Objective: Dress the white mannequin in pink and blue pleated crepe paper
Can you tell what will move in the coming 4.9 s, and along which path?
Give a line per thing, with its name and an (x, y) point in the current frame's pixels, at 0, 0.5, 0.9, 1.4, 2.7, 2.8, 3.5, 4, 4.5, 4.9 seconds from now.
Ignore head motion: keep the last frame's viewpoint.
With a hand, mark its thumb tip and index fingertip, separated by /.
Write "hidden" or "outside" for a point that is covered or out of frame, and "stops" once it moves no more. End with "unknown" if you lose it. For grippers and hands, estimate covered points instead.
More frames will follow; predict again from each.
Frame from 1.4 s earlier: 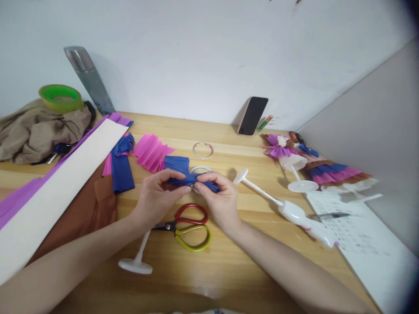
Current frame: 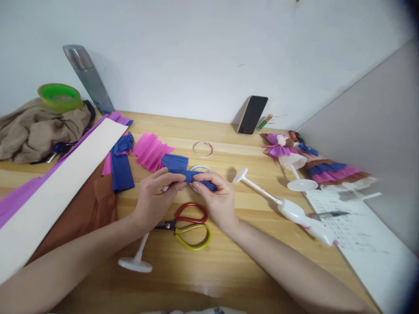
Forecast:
left hand: (182, 181)/(186, 181) (178, 179)/(182, 183) (182, 180)/(179, 182) (184, 183)/(178, 184) (188, 186)/(181, 172) (189, 187)/(182, 175) (186, 182)/(177, 181) (187, 183)/(183, 177) (186, 184)/(182, 174) (186, 183)/(181, 167)
right hand: (193, 182)/(194, 181) (193, 181)/(195, 182) (193, 181)/(197, 184) (193, 184)/(198, 188) stops

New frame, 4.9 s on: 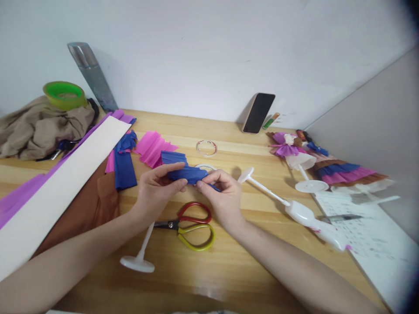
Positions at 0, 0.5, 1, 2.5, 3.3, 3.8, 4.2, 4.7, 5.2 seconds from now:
left hand: (190, 181)/(185, 165) (191, 182)/(186, 169) (193, 188)/(189, 178) (183, 180)/(186, 176) (181, 179)/(186, 179) (180, 180)/(185, 179) (182, 181)/(183, 181) (188, 182)/(182, 179) (193, 184)/(187, 173)
right hand: (198, 182)/(204, 187) (197, 182)/(205, 186) (198, 182)/(204, 187) (200, 179)/(197, 182) (202, 180)/(198, 182) (202, 179)/(198, 182) stops

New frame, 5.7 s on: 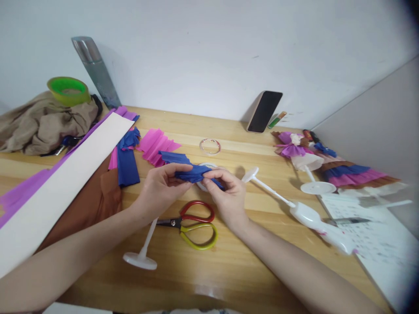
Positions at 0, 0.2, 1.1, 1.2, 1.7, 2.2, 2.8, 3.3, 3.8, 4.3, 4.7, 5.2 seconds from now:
left hand: (195, 184)/(192, 169) (194, 183)/(192, 169) (199, 190)/(192, 175) (199, 189)/(192, 176) (199, 185)/(193, 176) (196, 185)/(192, 180) (194, 184)/(192, 180) (194, 184)/(192, 179) (194, 184)/(191, 180) (195, 180)/(187, 174) (192, 181)/(185, 177) (192, 180)/(178, 179)
right hand: (205, 178)/(204, 179) (204, 178)/(204, 179) (205, 178)/(203, 180) (205, 178)/(203, 179) (204, 180)/(201, 182) (202, 182)/(199, 183) (199, 186)/(201, 182) (198, 184)/(201, 184) (197, 184)/(201, 187) (202, 179)/(206, 181) (202, 180)/(207, 184) (202, 179)/(209, 184)

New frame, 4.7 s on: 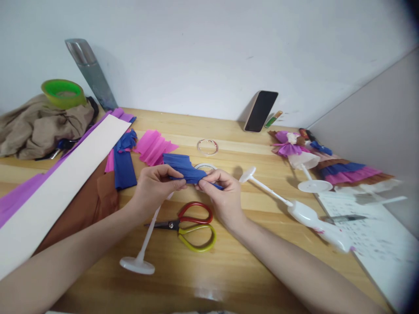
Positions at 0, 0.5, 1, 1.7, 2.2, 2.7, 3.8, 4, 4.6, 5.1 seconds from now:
left hand: (189, 183)/(182, 179) (188, 182)/(175, 181) (188, 181)/(179, 177) (182, 178)/(184, 174) (186, 178)/(182, 176) (188, 180)/(182, 177) (182, 178)/(184, 174) (180, 178)/(184, 178) (181, 179)/(184, 180) (184, 178)/(180, 177)
right hand: (198, 181)/(204, 185) (199, 180)/(206, 185) (200, 180)/(202, 178) (201, 178)/(199, 178) (200, 179)/(203, 182) (200, 181)/(205, 185) (201, 177)/(198, 176) (202, 177)/(200, 177) (204, 177)/(200, 177) (203, 178)/(203, 179)

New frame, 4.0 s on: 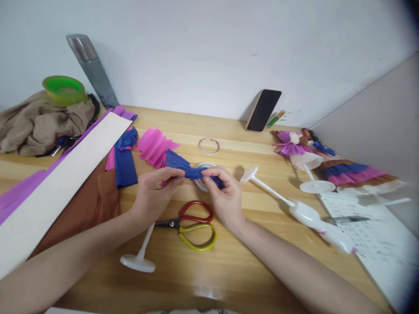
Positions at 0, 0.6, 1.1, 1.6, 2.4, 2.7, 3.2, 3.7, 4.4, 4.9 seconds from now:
left hand: (181, 177)/(185, 176) (182, 177)/(185, 178) (186, 177)/(182, 175) (189, 178)/(182, 175) (183, 176)/(182, 171) (180, 176)/(182, 174) (181, 178)/(184, 178) (185, 179)/(183, 177) (182, 176)/(183, 168) (181, 177)/(182, 172)

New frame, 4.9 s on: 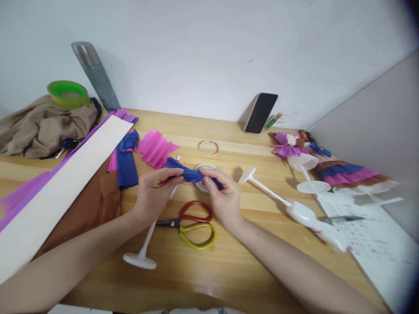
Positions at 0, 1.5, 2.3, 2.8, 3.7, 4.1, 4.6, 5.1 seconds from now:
blue pleated crepe paper strip: (192, 175) (193, 177) (193, 175) (193, 166) (185, 174) (185, 191) (198, 195) (198, 184)
left hand: (181, 178)/(183, 173) (186, 180)/(182, 176) (180, 168)/(175, 155) (188, 183)/(182, 165) (190, 180)/(186, 187) (181, 197)/(189, 198) (192, 195)/(183, 202) (199, 197)/(177, 203)
right hand: (204, 176)/(198, 173) (203, 178)/(202, 178) (205, 178)/(208, 176) (204, 175)/(209, 174) (209, 186)/(198, 194) (219, 171)/(210, 181) (205, 176)/(203, 172) (209, 170)/(207, 161)

